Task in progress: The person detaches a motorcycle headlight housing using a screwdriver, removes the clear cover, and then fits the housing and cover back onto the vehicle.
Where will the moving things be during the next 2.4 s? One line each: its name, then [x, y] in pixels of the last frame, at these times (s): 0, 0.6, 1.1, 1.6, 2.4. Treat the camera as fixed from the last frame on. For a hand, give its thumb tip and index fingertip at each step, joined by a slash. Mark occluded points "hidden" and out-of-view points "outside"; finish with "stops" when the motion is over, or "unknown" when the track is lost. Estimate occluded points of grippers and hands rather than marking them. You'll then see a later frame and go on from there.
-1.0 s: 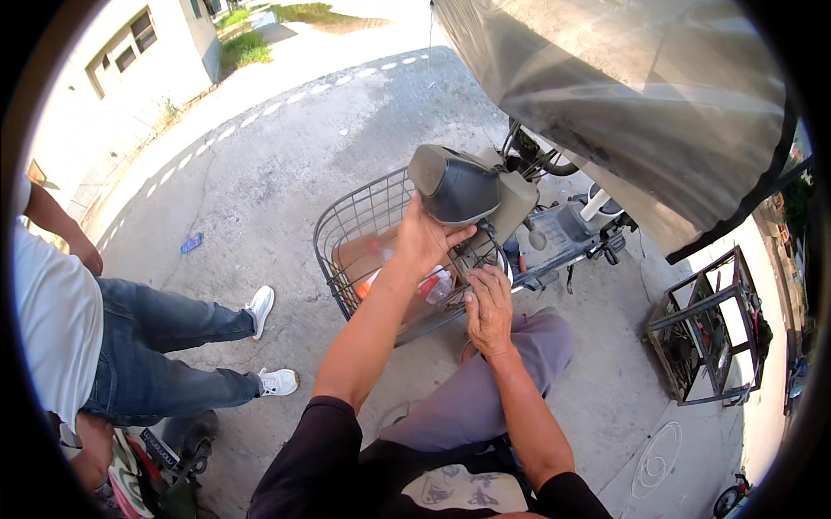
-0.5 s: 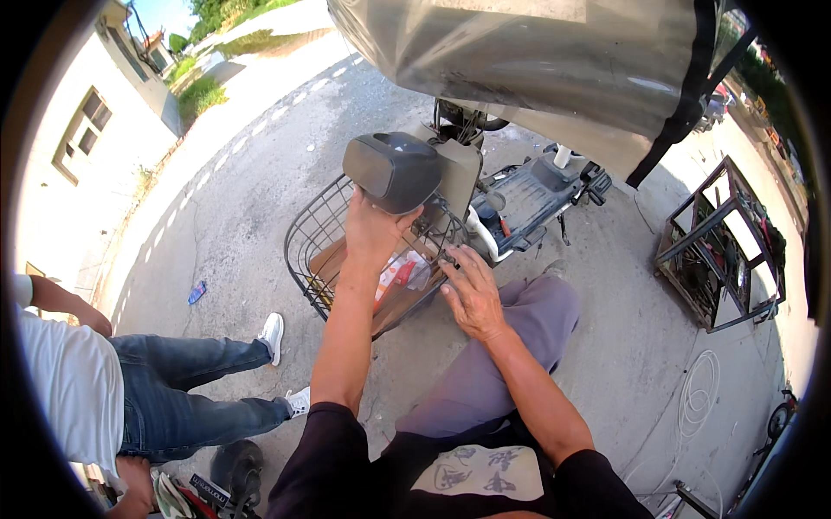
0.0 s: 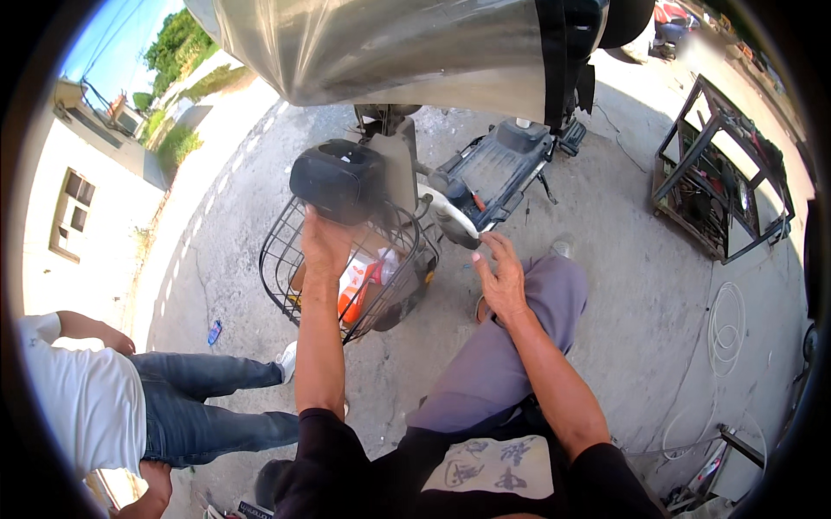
black headlight housing: [339, 180] [338, 189] [343, 189] [366, 180] [360, 195]
left hand: [308, 203]/[331, 182] [301, 209]/[319, 184] [325, 214]/[317, 187] [339, 223]/[315, 183] [362, 142]/[364, 128]
right hand: [476, 257]/[483, 238] [459, 253]/[462, 239] [426, 250]/[438, 226] [429, 248]/[471, 200] [394, 244]/[367, 206]

